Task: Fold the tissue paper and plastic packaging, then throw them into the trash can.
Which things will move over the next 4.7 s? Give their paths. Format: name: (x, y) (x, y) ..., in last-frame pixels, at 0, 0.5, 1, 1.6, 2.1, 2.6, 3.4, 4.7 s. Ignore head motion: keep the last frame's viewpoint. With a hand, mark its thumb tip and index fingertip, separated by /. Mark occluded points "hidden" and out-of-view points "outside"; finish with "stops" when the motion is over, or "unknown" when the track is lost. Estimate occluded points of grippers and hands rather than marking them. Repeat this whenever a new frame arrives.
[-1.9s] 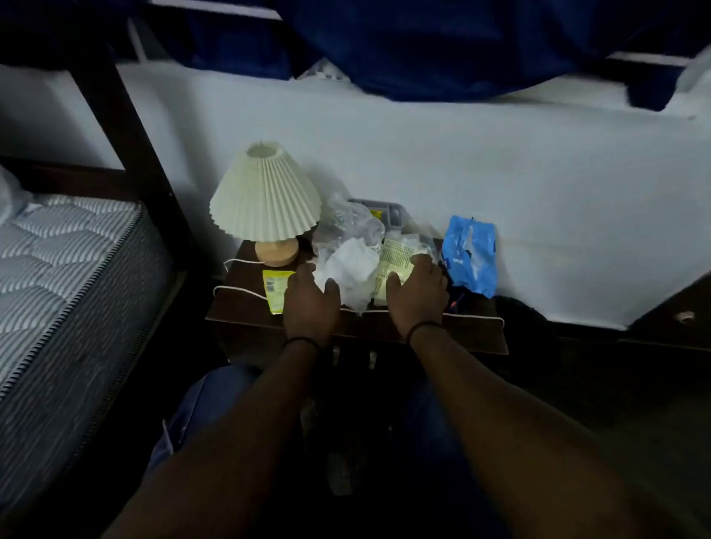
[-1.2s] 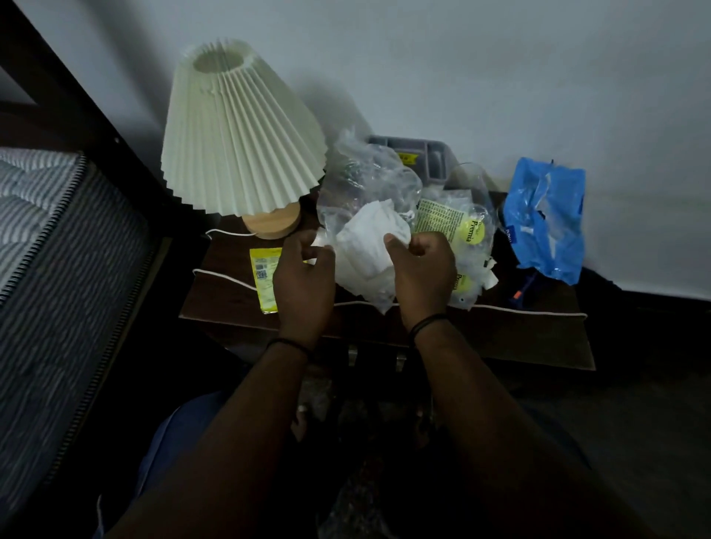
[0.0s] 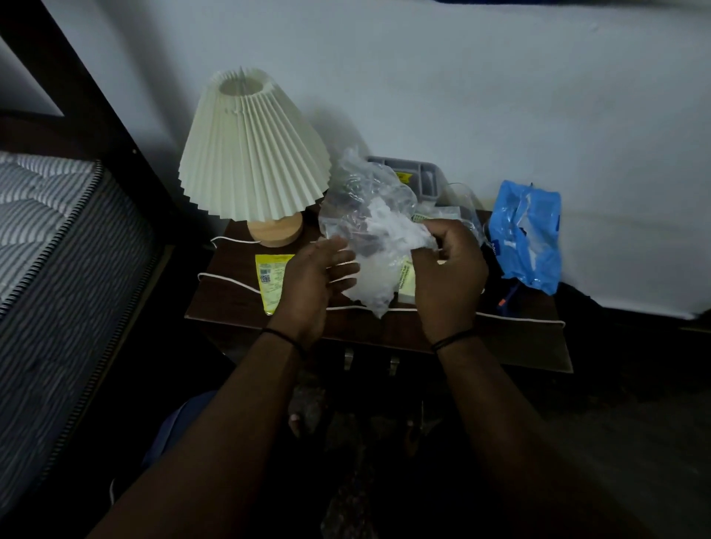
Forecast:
white tissue sheet: (397, 230) (358, 251) (369, 268) (386, 278) (559, 303) (708, 314) hidden hidden
left hand: (341, 241)/(349, 245) (345, 258)/(344, 235) (368, 274)/(366, 263) (389, 267)/(389, 262) (527, 294)/(547, 266) (586, 292)/(583, 289) (532, 262)/(538, 273) (345, 260)/(348, 264)
right hand: (422, 249)/(417, 227) (404, 272)/(377, 244) (382, 264)/(392, 257) (426, 284)/(406, 264) (545, 294)/(543, 278) (706, 317)/(701, 308) (613, 291)/(609, 288) (439, 265)/(439, 250)

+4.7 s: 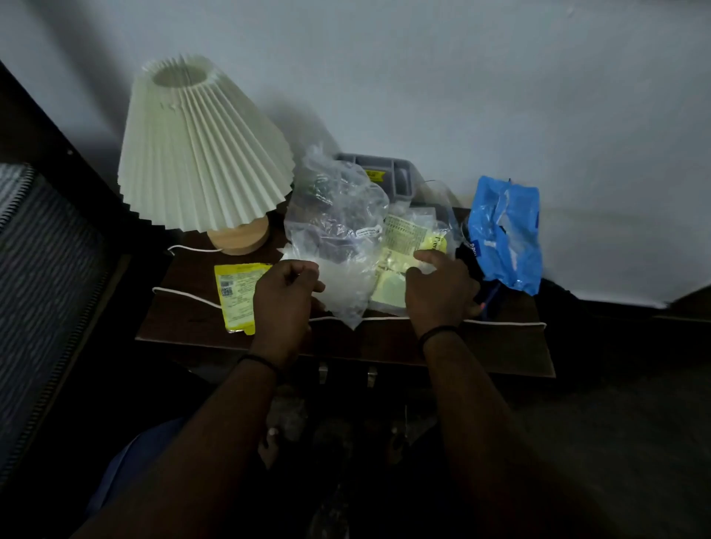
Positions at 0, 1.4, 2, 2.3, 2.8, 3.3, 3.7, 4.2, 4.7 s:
clear packaging with yellow labels: (409, 256) (370, 320) (380, 328) (373, 322) (362, 355) (362, 344) (366, 346) (396, 343) (499, 332)
left hand: (314, 269)/(317, 273) (341, 331)/(348, 311) (350, 323)/(350, 340) (341, 333)/(344, 314) (350, 347)/(353, 337) (337, 318)/(329, 312) (363, 359)/(357, 336) (363, 339)/(377, 328) (475, 327)/(475, 316)
right hand: (416, 270)/(416, 254) (394, 342)/(397, 307) (402, 320)/(416, 341) (390, 349)/(385, 320) (415, 358)/(377, 347) (388, 350)/(391, 344) (390, 367)/(411, 373) (416, 351)/(405, 348) (555, 325)/(549, 311)

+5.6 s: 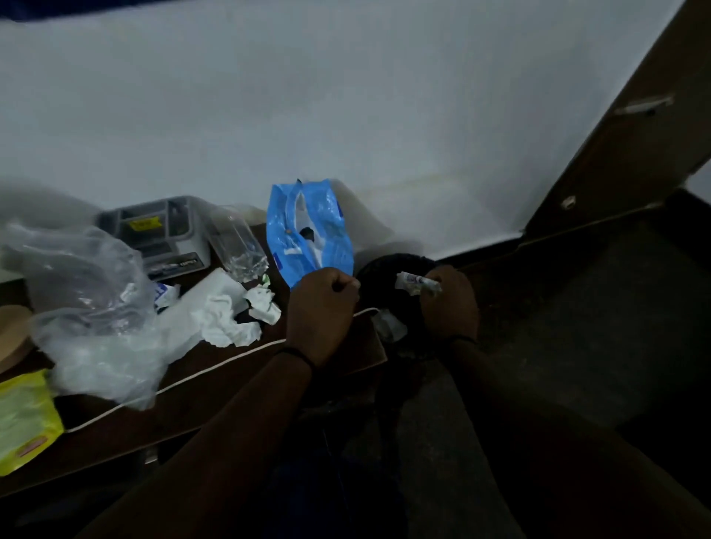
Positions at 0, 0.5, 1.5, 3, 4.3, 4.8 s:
clear packaging with yellow labels: (417, 284) (380, 315) hidden hidden hidden hidden
blue wet-wipes packet: (310, 231) (310, 231) (202, 271) (51, 391) (124, 435) (125, 407)
left hand: (353, 280)/(357, 291) (298, 262)/(306, 266) (124, 300)/(152, 299) outside (83, 480)/(65, 468) (79, 447)/(75, 463)
right hand: (427, 293)/(428, 286) (374, 242)/(376, 259) (222, 276)/(213, 268) (25, 468)/(55, 442) (114, 405)/(103, 406) (95, 427)/(94, 404)

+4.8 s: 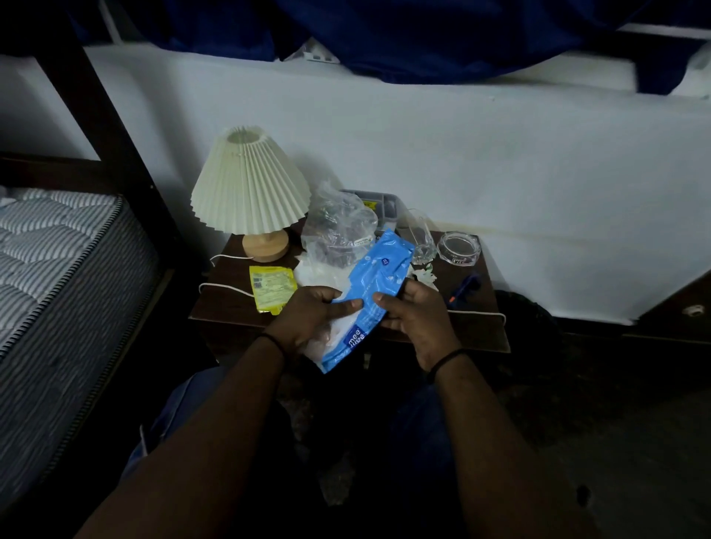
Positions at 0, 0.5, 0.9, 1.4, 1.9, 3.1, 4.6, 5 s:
blue wet-wipes packet: (363, 300) (357, 314) (351, 318) (368, 305) (345, 303) (389, 263) (520, 340) hidden
left hand: (363, 303)/(348, 313) (337, 274)/(359, 304) (353, 315)/(358, 311) (364, 310)/(364, 305) (334, 298)/(348, 297) (373, 257)/(373, 265) (423, 259)/(427, 262) (306, 274)/(311, 272)
right hand: (376, 296)/(376, 285) (396, 304)/(382, 286) (387, 305)/(368, 291) (376, 297)/(379, 295) (376, 302)/(355, 286) (389, 257)/(397, 249) (510, 265)/(507, 270) (377, 256)/(383, 243)

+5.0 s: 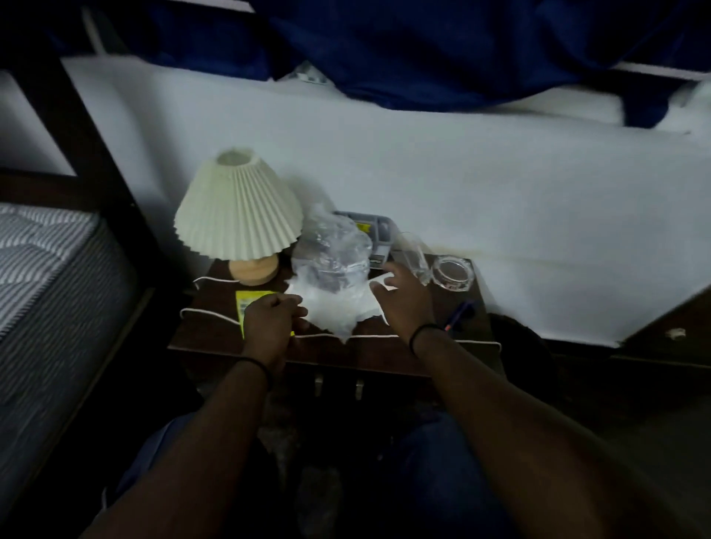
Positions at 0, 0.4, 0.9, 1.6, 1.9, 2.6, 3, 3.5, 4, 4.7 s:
clear plastic bag: (332, 270) (331, 269) (361, 271) (347, 347) (349, 330) (349, 340) (345, 322) (362, 330) (378, 336) (372, 328)
left hand: (297, 304)/(303, 302) (292, 280)/(298, 282) (283, 273)/(293, 281) (323, 352)/(330, 324) (317, 322)/(323, 302) (321, 298)/(338, 318) (328, 321)/(327, 302) (338, 303)/(353, 307) (372, 333)/(374, 324) (366, 348)/(362, 306)
right hand: (372, 285)/(378, 270) (348, 275)/(362, 277) (388, 278)/(386, 277) (364, 348)/(371, 340) (375, 333)/(378, 313) (397, 338)/(389, 334) (369, 321)/(399, 292) (382, 331)/(389, 301) (375, 327)/(395, 298) (382, 333)/(386, 292)

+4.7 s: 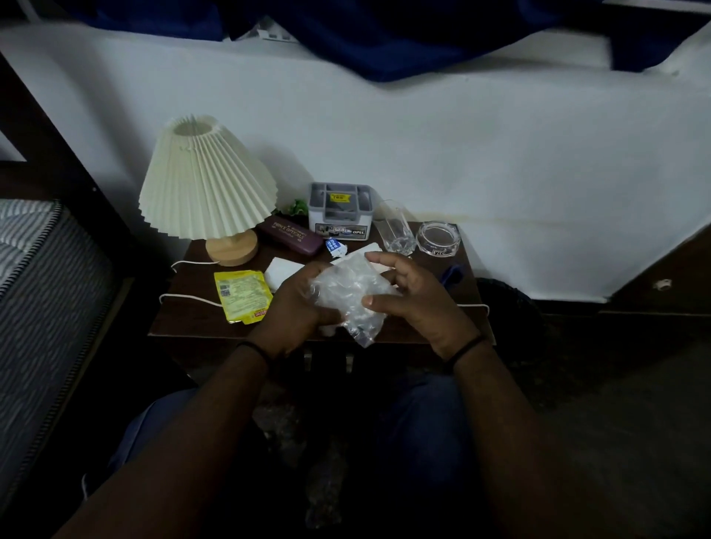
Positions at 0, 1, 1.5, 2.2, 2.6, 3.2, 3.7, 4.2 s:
clear plastic bag: (352, 297) (372, 253) (475, 282) (315, 262) (321, 261) (318, 260) (318, 261) (330, 264)
crumpled white paper scraps: (402, 275) (402, 275) (402, 275) (402, 275) (375, 269) (405, 269) (395, 264) (425, 259)
left hand: (349, 318)/(342, 276) (351, 244)/(373, 260) (411, 271)/(410, 293) (301, 260)/(302, 259) (309, 256)/(311, 256) (309, 255)/(310, 254) (309, 255)/(311, 255) (319, 263)/(317, 262)
right hand: (363, 301)/(365, 259) (391, 283)/(388, 246) (491, 290)/(480, 259) (414, 285)/(413, 284) (366, 284)/(387, 270) (422, 265)/(417, 262) (405, 266)/(404, 262) (422, 262)/(427, 260)

